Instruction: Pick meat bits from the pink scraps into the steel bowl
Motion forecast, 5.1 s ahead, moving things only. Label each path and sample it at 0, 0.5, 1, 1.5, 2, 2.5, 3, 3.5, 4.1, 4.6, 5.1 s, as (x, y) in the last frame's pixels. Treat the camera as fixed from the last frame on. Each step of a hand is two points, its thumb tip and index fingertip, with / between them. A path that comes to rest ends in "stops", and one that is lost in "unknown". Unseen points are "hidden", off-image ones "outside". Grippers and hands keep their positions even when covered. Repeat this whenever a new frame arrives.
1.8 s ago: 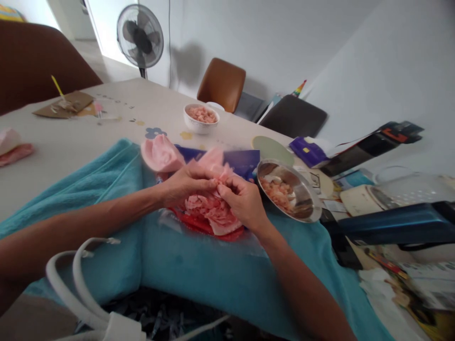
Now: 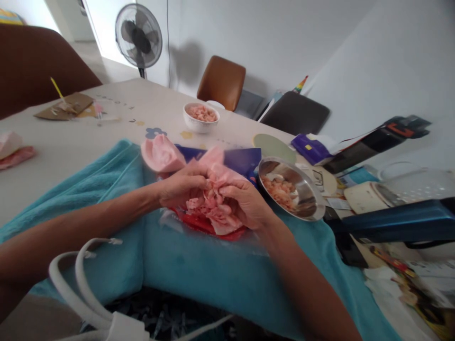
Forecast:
small pink fleshy piece: (213, 186) (214, 183) (214, 195) (206, 176) (205, 175) (207, 176) (213, 182) (213, 187) (211, 177) (210, 166) (217, 176)
left hand: (214, 187)/(212, 183) (218, 188)/(213, 183) (212, 201)/(214, 197) (208, 184)/(208, 178) (208, 183)/(211, 174) (211, 184)/(212, 172) (214, 190)/(217, 179) (212, 196)/(217, 185) (214, 184)/(213, 173) (214, 174)/(215, 161) (215, 175)/(215, 170)
right hand: (219, 192)/(217, 191) (211, 191)/(215, 191) (216, 206)/(218, 210) (228, 191)/(231, 196) (291, 168)/(291, 179) (302, 155)/(297, 162) (216, 186)/(212, 182) (222, 187)/(224, 192) (296, 163)/(291, 161) (260, 161)/(255, 175) (220, 179)/(216, 172)

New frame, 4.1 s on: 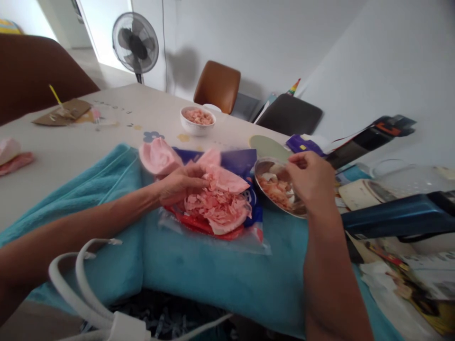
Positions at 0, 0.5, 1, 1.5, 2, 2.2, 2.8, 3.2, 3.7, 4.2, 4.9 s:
small pink fleshy piece: (208, 178) (206, 168) (214, 177) (217, 182) (216, 185) (216, 188) (211, 192) (212, 194) (207, 183) (208, 182) (216, 189)
left hand: (211, 185)/(210, 175) (210, 175)/(211, 162) (211, 176)/(212, 171) (216, 184)/(214, 175) (214, 183)/(216, 182) (213, 186)/(217, 187) (208, 192)/(209, 196) (208, 194)/(207, 199) (206, 185)/(205, 187) (209, 180)/(209, 183) (217, 190)/(211, 192)
right hand: (290, 163)/(284, 161) (255, 162)/(250, 175) (217, 180)/(212, 173) (224, 181)/(214, 176) (222, 185)/(218, 192) (220, 188)/(218, 193) (216, 194)/(214, 197) (217, 196)/(214, 202) (241, 189)/(239, 198) (240, 184)/(233, 185) (231, 185)/(226, 190)

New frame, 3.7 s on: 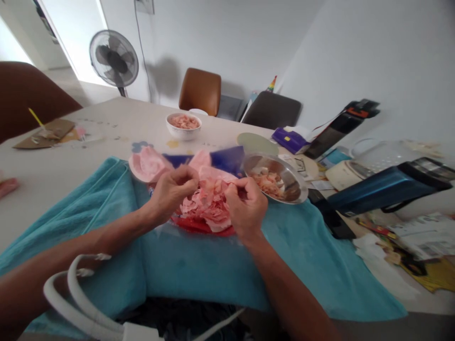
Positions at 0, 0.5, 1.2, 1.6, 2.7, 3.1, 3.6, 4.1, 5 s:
small pink fleshy piece: (198, 183) (198, 182) (207, 188) (209, 187) (208, 184) (202, 188) (193, 182) (194, 178) (208, 185)
left hand: (197, 185)/(196, 187) (199, 180)/(200, 183) (208, 188)/(203, 191) (207, 187)/(201, 191) (208, 187)/(202, 190) (206, 186)/(206, 189) (199, 180)/(195, 181) (202, 182)/(194, 182) (209, 191)/(202, 191)
right hand: (231, 184)/(230, 193) (229, 180)/(223, 182) (221, 182)/(217, 187) (219, 182)/(219, 189) (210, 186)/(209, 194) (211, 187)/(210, 197) (227, 179)/(229, 186) (277, 169)/(272, 172) (209, 192)/(204, 188)

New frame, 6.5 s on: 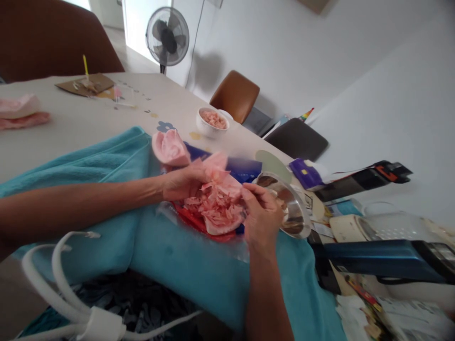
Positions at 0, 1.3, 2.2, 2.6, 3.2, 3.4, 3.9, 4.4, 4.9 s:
small pink fleshy piece: (212, 176) (218, 182) (217, 190) (214, 184) (208, 176) (208, 176) (209, 176) (217, 185) (220, 187)
left hand: (213, 181)/(213, 180) (219, 187)/(214, 186) (218, 190)/(215, 192) (215, 184)/(216, 185) (210, 185)/(206, 180) (210, 185)/(206, 180) (214, 183)/(209, 182) (215, 187)/(211, 187) (222, 190)/(211, 188)
right hand: (245, 187)/(243, 185) (223, 190)/(222, 188) (220, 196)/(224, 204) (225, 194)/(229, 195) (308, 199)/(303, 198) (295, 201)/(291, 208) (285, 190)/(287, 184) (223, 189)/(219, 188) (220, 189)/(215, 191)

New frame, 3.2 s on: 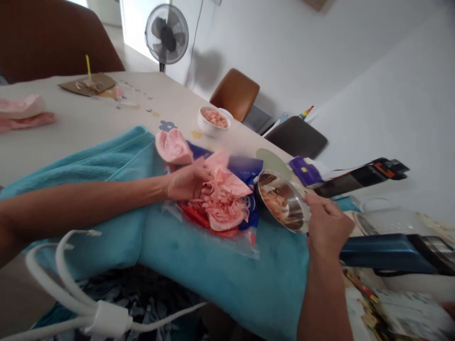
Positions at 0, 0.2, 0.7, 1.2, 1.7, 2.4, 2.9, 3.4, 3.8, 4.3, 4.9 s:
small pink fleshy piece: (211, 174) (212, 174) (212, 174) (221, 183) (223, 184) (221, 187) (221, 187) (221, 186) (224, 192) stops
left hand: (214, 183)/(210, 177) (213, 182)/(209, 178) (217, 181)/(213, 179) (219, 185)/(214, 185) (226, 187)/(214, 185) (224, 189)/(218, 193) (218, 189)/(220, 186) (218, 191)/(221, 184) (218, 194)/(226, 190) (227, 191)/(224, 193) (225, 191)/(224, 194)
right hand: (308, 195)/(304, 195) (296, 197)/(292, 204) (287, 187)/(288, 181) (226, 187)/(222, 185) (223, 186)/(218, 189) (223, 190)/(224, 198) (223, 190)/(223, 187) (225, 188)/(219, 183) (228, 190)/(224, 193) (232, 192)/(235, 197) (227, 191)/(226, 197)

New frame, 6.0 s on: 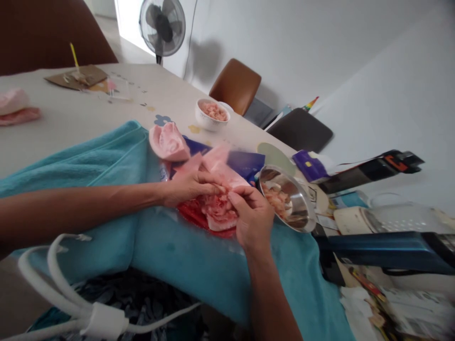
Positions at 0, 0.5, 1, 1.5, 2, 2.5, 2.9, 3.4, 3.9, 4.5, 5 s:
small pink fleshy piece: (225, 190) (224, 190) (219, 182) (220, 184) (222, 185) (224, 187) (222, 189) (220, 187) (220, 187) (218, 190) (218, 186)
left hand: (224, 194)/(227, 193) (219, 191)/(222, 188) (221, 187)/(218, 186) (219, 192)/(222, 185) (223, 193)/(229, 184) (223, 191)/(226, 184) (223, 194)/(224, 186) (223, 190)/(222, 190) (224, 192)/(219, 192) (224, 192)/(221, 193) (223, 191)/(217, 192)
right hand: (230, 192)/(232, 194) (237, 195)/(238, 193) (242, 190)/(245, 193) (300, 188)/(294, 190) (254, 184)/(252, 178) (233, 190)/(232, 180) (225, 192)/(224, 188) (225, 192)/(226, 191) (223, 192)/(224, 190) (224, 193)/(231, 201) (223, 191)/(223, 189)

